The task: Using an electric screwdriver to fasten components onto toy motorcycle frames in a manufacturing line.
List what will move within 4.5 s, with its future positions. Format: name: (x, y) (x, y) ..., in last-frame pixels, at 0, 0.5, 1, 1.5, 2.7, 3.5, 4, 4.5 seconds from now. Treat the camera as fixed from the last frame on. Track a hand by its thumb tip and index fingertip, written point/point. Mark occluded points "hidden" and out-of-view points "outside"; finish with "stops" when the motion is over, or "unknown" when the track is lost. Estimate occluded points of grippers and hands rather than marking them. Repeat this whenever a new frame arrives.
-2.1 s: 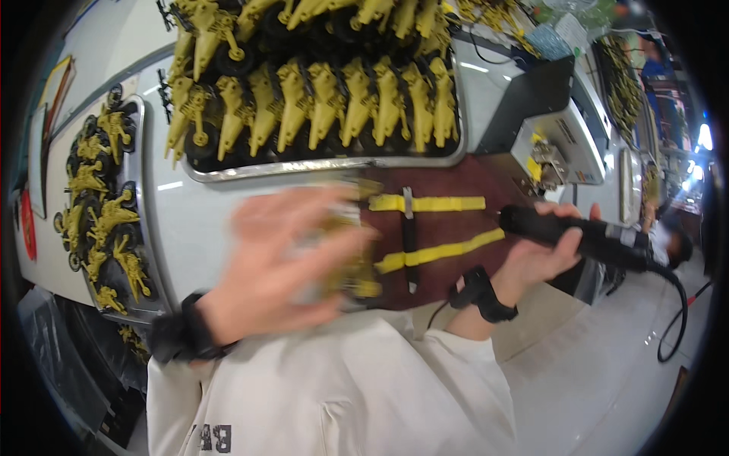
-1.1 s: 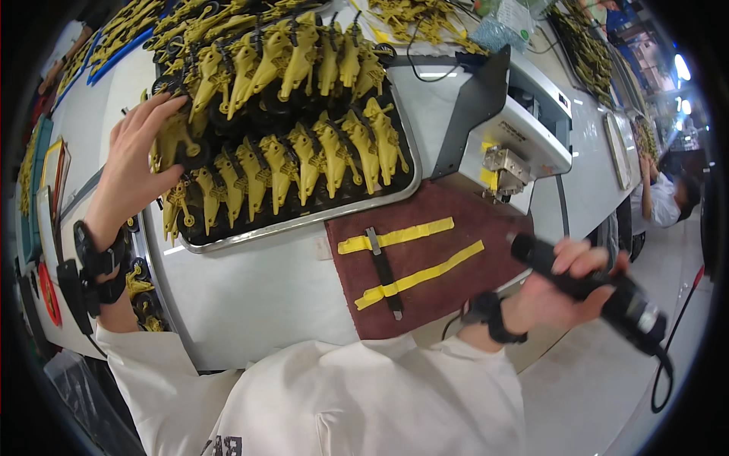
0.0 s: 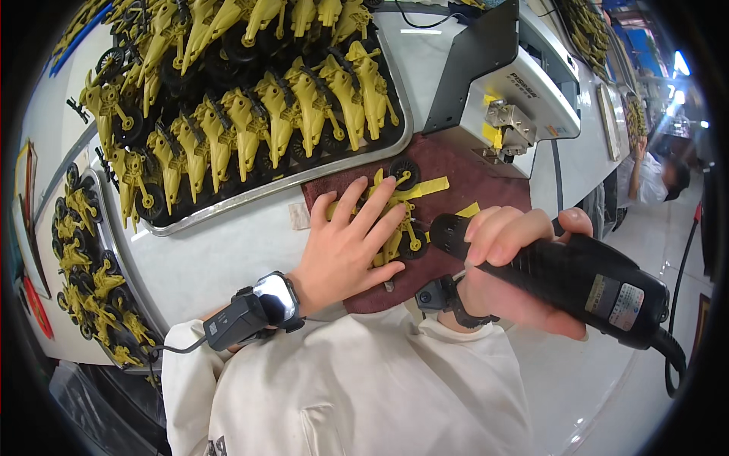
black electric screwdriver: (552, 271) (538, 230) (622, 193) (545, 282) (578, 249) (581, 237) (565, 311) (533, 299)
right hand: (566, 362)/(579, 205) (550, 327)/(531, 180) (660, 284)/(651, 143) (560, 386)/(580, 205) (613, 340)/(613, 168) (586, 330)/(591, 169) (579, 381)/(601, 245) (520, 374)/(535, 248)

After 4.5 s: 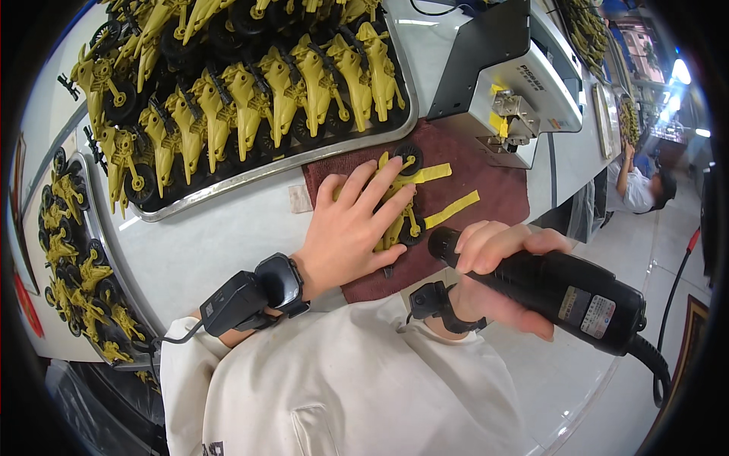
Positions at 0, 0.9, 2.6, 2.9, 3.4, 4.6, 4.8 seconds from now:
black electric screwdriver: (541, 285) (595, 250) (577, 298) (588, 299) (628, 187) (602, 255) (626, 178)
yellow toy motorcycle: (95, 82) (95, 82) (85, 102) hidden (394, 205) (399, 214) (395, 210)
left hand: (394, 249)/(411, 191) (392, 252)/(411, 187) (94, 142)/(79, 59) unknown
right hand: (527, 360)/(543, 234) (617, 334)/(628, 185) (583, 358)/(611, 241) (595, 351)/(621, 261) (652, 236)/(625, 126) (609, 335)/(632, 202) (663, 218)/(641, 129)

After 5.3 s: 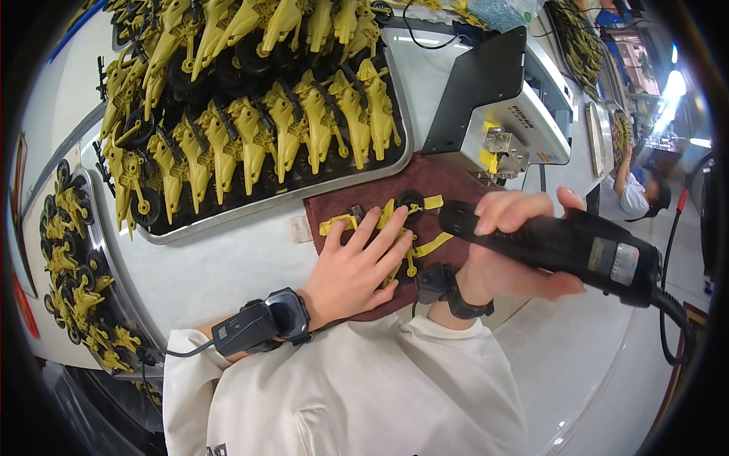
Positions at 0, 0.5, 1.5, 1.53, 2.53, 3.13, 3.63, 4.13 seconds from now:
black electric screwdriver: (552, 243) (538, 218) (608, 241) (612, 236) (520, 277) (609, 216) (519, 338) (528, 320)
left hand: (390, 281)/(408, 236) (393, 280)/(407, 234) (393, 286)/(408, 234) (392, 287)/(408, 235) (393, 281)/(396, 248) (390, 283)/(406, 233) stops
right hand: (581, 312)/(570, 184) (545, 296)/(536, 176) (633, 305)/(636, 202) (637, 290)/(633, 194) (486, 346)/(492, 213) (638, 266)/(625, 172) (513, 394)/(545, 300) (529, 375)/(542, 281)

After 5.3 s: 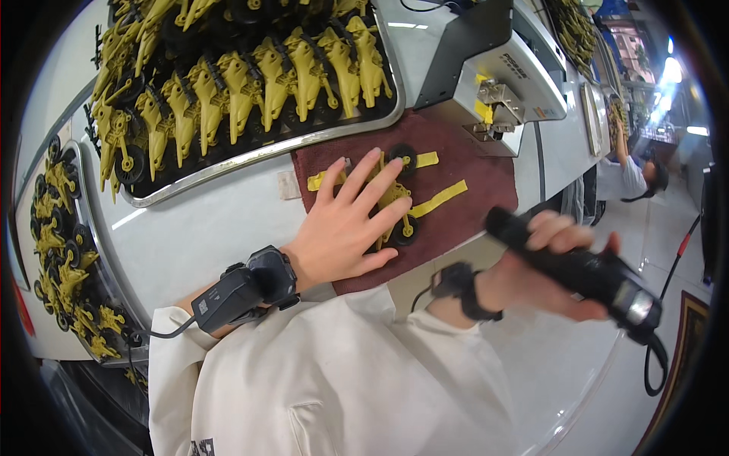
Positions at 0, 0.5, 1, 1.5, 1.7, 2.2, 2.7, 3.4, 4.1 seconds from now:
black electric screwdriver: (575, 268) (593, 192) (508, 293) (549, 305) (570, 225) (550, 200) (621, 188) (597, 172) (618, 134)
yellow toy motorcycle: (385, 198) (385, 199) (383, 192) (398, 198) (223, 196) hidden hidden hidden hidden
yellow toy motorcycle: (111, 137) (111, 137) (111, 137) (111, 137) (111, 137) (111, 137) (111, 135) (158, 280) (270, 224)
left hand: (389, 252)/(406, 204) (385, 244)/(402, 190) (385, 240)/(398, 183) (385, 241)/(408, 199) (224, 262)/(231, 202) (115, 185)/(115, 95) (90, 176)/(102, 98) (165, 259)/(108, 199) (296, 245)/(274, 158)
right hand: (602, 331)/(622, 225) (632, 243)/(606, 147) (496, 371)/(536, 243) (556, 363)/(569, 258) (599, 254)/(597, 186) (555, 202)/(553, 159) (644, 280)/(651, 145) (640, 243)/(633, 145) (636, 154)/(616, 87)

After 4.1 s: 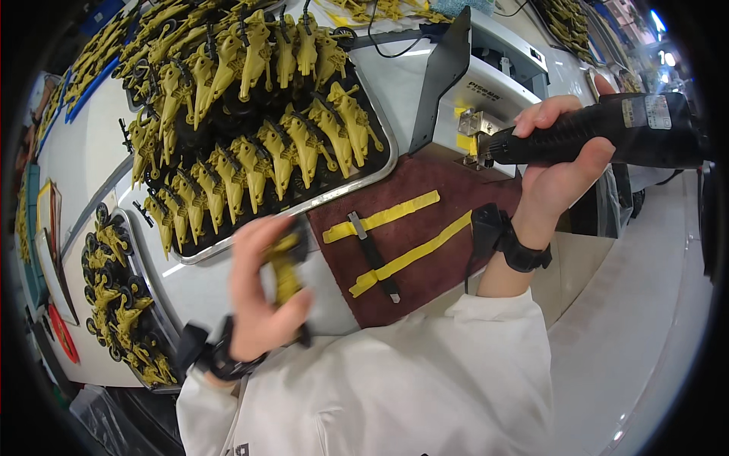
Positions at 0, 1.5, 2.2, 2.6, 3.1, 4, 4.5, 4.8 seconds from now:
black electric screwdriver: (592, 131) (592, 150) (499, 253) (499, 245) (592, 160) (583, 151) (505, 184) (517, 202)
yellow toy motorcycle: (286, 277) (388, 241) (390, 239) (390, 240) (391, 238) stops
left hand: (308, 291)/(283, 225) (402, 277)/(403, 218) (403, 278)/(405, 217) (402, 276)/(406, 216) (404, 281)/(414, 232) stops
right hand: (608, 151)/(587, 74) (572, 117)/(616, 102) (452, 251)/(514, 187) (445, 246)/(502, 187) (564, 122)/(598, 101) (559, 127)/(594, 103) (456, 164)/(510, 129) (498, 185)/(538, 138)

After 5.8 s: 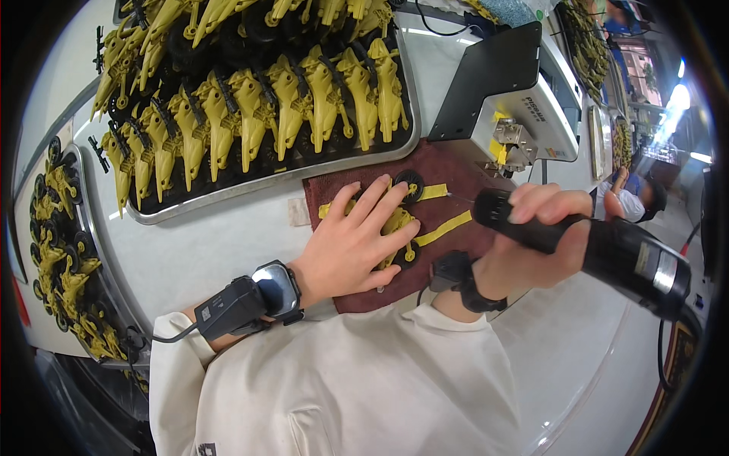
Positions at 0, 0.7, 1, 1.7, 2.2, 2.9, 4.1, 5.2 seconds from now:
black electric screwdriver: (583, 245) (538, 208) (627, 245) (536, 278) (568, 305) (605, 270) (527, 315) (515, 349)
right hand: (594, 224)/(617, 186) (483, 187)/(532, 147) (639, 219)/(658, 203) (471, 267)/(551, 199) (531, 290)/(590, 229) (617, 251)/(645, 223) (471, 302)/(532, 270) (457, 349)/(550, 304)

